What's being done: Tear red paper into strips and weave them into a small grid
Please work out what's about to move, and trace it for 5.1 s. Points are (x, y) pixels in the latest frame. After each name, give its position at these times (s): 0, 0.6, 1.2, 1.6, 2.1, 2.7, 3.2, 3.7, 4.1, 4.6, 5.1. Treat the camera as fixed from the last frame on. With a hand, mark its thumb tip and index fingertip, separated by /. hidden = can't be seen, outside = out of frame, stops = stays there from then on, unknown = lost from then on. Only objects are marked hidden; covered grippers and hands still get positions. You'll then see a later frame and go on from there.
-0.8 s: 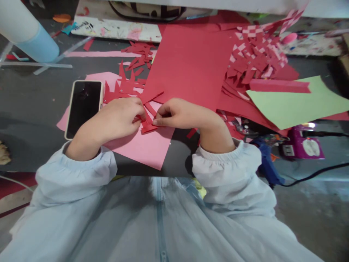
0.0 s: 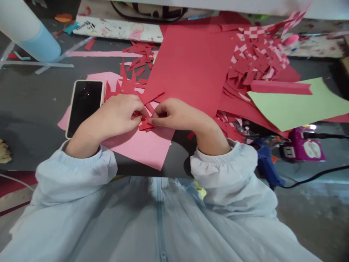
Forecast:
left hand: (137, 116)/(144, 121) (138, 115)/(142, 119) (141, 115)/(135, 121) (143, 115)/(136, 116) (141, 111)/(137, 116) (145, 114)/(138, 115) (143, 110)/(136, 118) (141, 110)/(134, 117) (141, 110)/(134, 117) (140, 110)/(134, 117) (143, 115)/(139, 118)
right hand: (150, 122)/(162, 126) (150, 112)/(158, 119) (146, 105)/(159, 120) (145, 91)/(158, 115) (167, 68)/(148, 105) (163, 65)/(150, 105) (164, 81)/(168, 85) (159, 121)/(151, 119) (155, 122)/(148, 123) (153, 109)/(152, 113) (157, 97)/(156, 104)

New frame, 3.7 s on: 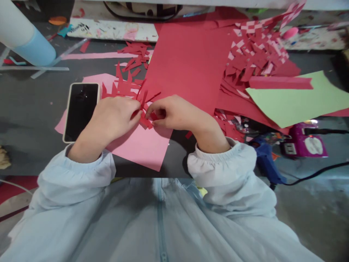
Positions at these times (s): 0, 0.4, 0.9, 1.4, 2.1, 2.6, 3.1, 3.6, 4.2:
left hand: (138, 112)/(132, 119) (138, 112)/(132, 119) (137, 112)/(131, 119) (140, 117)/(136, 120) (135, 115)/(135, 118) (137, 115)/(134, 118) (142, 116)/(139, 119) (144, 113)/(138, 115) (146, 114)/(138, 116)
right hand: (157, 122)/(149, 120) (153, 123)/(145, 124) (150, 110)/(149, 114) (154, 98)/(153, 104) (153, 98)/(154, 102) (151, 99)/(152, 102) (147, 95)/(151, 102) (149, 109)/(150, 98) (155, 103)/(153, 94)

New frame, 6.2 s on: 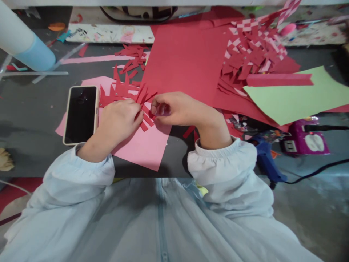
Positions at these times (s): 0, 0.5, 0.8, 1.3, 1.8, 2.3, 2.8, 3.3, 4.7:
right hand: (161, 118)/(155, 116) (158, 115)/(157, 112) (156, 116)/(158, 110) (154, 113)/(158, 105) (158, 107)/(161, 102) (159, 93)/(159, 90) (158, 92)/(158, 89) (161, 101)/(155, 106) (156, 92)/(153, 93)

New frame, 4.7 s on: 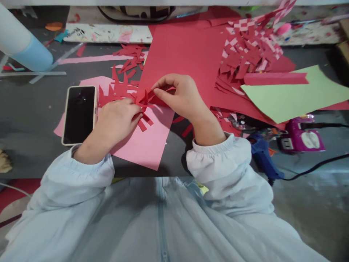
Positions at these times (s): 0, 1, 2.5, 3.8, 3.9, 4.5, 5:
left hand: (139, 113)/(137, 115) (137, 113)/(134, 114) (135, 113)/(133, 117) (120, 121)/(128, 126) (120, 121)/(130, 125) (119, 116)/(130, 120) (116, 110)/(129, 112)
right hand: (155, 92)/(151, 92) (154, 110)/(151, 112) (155, 93)/(151, 92) (152, 102)/(151, 97) (152, 102)/(151, 97) (150, 104)/(151, 99) (153, 108)/(151, 106)

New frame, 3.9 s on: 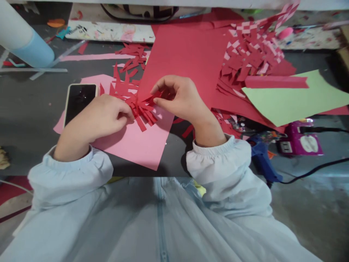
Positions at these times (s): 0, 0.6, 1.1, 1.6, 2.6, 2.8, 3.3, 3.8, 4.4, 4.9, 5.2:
left hand: (121, 120)/(130, 124) (120, 115)/(131, 120) (117, 109)/(130, 111) (112, 117)/(123, 126) (138, 114)/(140, 111) (139, 114)/(139, 113) (141, 111)/(138, 112) (139, 112)/(138, 112) (144, 115)/(140, 112) (142, 114)/(137, 113) (143, 122)/(144, 120)
right hand: (154, 102)/(152, 97) (151, 103)/(152, 99) (154, 108)/(152, 105) (153, 110)/(152, 107) (158, 109)/(153, 107) (158, 108)/(153, 106) (158, 107)/(154, 106) (161, 96)/(160, 94) (155, 102)/(152, 100) (156, 107)/(151, 106) (154, 108)/(151, 106)

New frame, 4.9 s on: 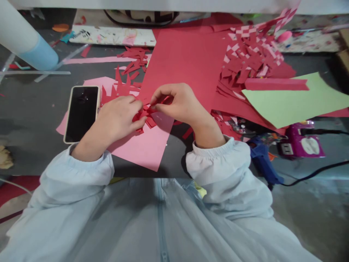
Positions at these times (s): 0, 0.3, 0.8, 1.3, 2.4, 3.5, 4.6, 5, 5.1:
left hand: (143, 115)/(138, 115) (144, 123)/(145, 121) (141, 124)/(144, 123) (140, 124)/(144, 126) (140, 124)/(145, 125) (138, 125)/(143, 126) (134, 107)/(132, 99) stops

